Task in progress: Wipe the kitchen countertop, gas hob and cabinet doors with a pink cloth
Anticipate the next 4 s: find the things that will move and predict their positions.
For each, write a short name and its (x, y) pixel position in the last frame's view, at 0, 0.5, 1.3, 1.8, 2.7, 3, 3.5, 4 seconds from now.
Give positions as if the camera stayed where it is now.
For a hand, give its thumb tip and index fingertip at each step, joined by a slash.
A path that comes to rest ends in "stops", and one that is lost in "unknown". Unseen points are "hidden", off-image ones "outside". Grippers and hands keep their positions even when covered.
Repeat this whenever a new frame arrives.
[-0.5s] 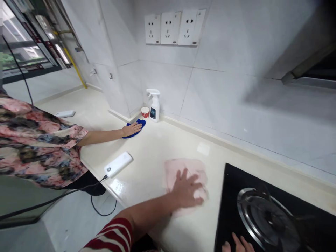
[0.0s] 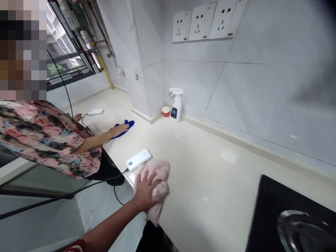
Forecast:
pink cloth: (154, 183) (154, 191) (219, 220) (255, 242) (146, 184) (161, 197) outside (225, 228)
left hand: (160, 198)/(162, 183) (160, 203)/(159, 193) (196, 197)/(196, 184) (160, 183)/(161, 177) (141, 176)/(144, 172) (145, 177)/(148, 173) (155, 180)/(159, 176) (155, 180)/(159, 176)

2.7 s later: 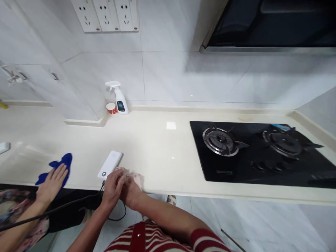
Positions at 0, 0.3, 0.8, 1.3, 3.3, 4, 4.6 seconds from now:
pink cloth: (131, 182) (149, 180) (200, 181) (190, 163) (245, 163) (188, 141) (155, 120)
left hand: (124, 177)/(124, 172) (128, 176)/(128, 171) (138, 172)/(139, 167) (137, 172)/(139, 167) (137, 172)/(137, 166) (138, 174)/(138, 167) (138, 177)/(138, 165)
right hand: (117, 190)/(110, 184) (150, 198)/(145, 185) (201, 183)/(199, 174) (185, 164)/(183, 159) (232, 161)/(239, 163) (184, 143)/(183, 135) (147, 123)/(149, 118)

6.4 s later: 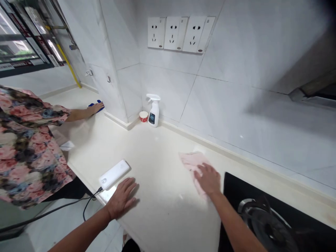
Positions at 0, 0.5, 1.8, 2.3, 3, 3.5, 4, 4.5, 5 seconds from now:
pink cloth: (196, 168) (161, 202) (180, 207) (132, 212) (162, 238) (123, 202) outside outside outside
white power bank: (114, 174) (114, 174) (114, 174) (114, 174) (114, 174) (114, 174) (117, 171) (145, 186) (161, 193)
left hand: (134, 198)/(137, 184) (134, 196)/(136, 184) (122, 196)/(127, 187) (120, 208)/(126, 189) (122, 207)/(130, 191) (104, 189)/(99, 177) (114, 181)/(110, 172) (142, 197)/(137, 179) (169, 204)/(156, 185)
right hand: (196, 172)/(197, 168) (153, 217)/(154, 201) (175, 200)/(180, 190) (114, 226)/(118, 209) outside/(153, 235) (111, 218)/(112, 200) outside outside outside

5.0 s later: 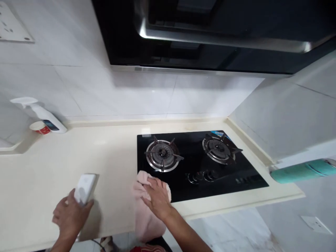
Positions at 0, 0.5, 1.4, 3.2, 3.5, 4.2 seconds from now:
pink cloth: (150, 203) (205, 199) (236, 187) hidden hidden (200, 214)
left hand: (91, 194)/(74, 190) (136, 191)/(132, 183) (138, 188)/(132, 182) unknown
right hand: (141, 202)/(141, 189) (211, 201)/(210, 195) (239, 179)/(241, 174) unknown

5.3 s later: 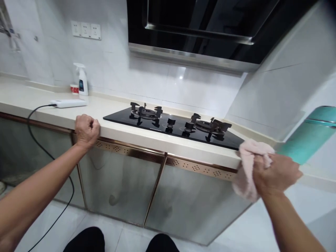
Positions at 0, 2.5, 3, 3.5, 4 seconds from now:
pink cloth: (251, 167) (170, 153) (126, 144) (61, 134) (159, 151)
left hand: (96, 121)/(92, 126) (178, 156)/(181, 146) (131, 152)/(132, 133) (75, 138)/(76, 121) (172, 154)/(171, 143)

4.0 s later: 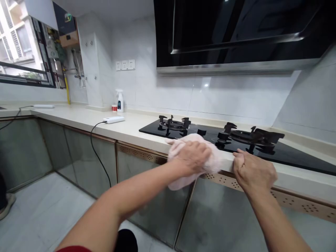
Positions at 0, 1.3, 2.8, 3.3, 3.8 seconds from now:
pink cloth: (192, 160) (328, 199) (215, 169) (219, 180) (223, 191)
left hand: (207, 163)/(205, 153) (170, 144)/(169, 140) (169, 144)/(169, 140) (171, 143)/(168, 141) (173, 150)/(170, 140)
right hand: (240, 156)/(233, 155) outside (219, 157)/(227, 156) unknown

